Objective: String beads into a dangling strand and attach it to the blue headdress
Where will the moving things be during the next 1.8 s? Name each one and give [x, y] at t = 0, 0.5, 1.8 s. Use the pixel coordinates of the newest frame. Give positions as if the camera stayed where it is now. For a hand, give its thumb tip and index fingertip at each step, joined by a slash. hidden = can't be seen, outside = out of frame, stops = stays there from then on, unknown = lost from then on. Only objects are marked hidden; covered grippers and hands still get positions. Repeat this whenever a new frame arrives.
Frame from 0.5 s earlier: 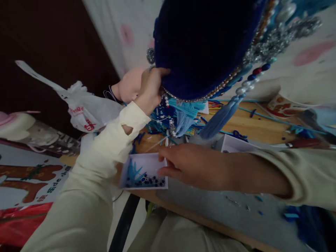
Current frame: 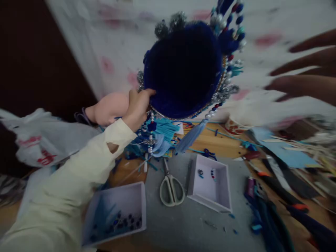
blue beaded headdress: [185, 70] [231, 85] [240, 142]
left hand: [155, 92]/[155, 86] [202, 91]/[200, 86] [222, 143]/[226, 128]

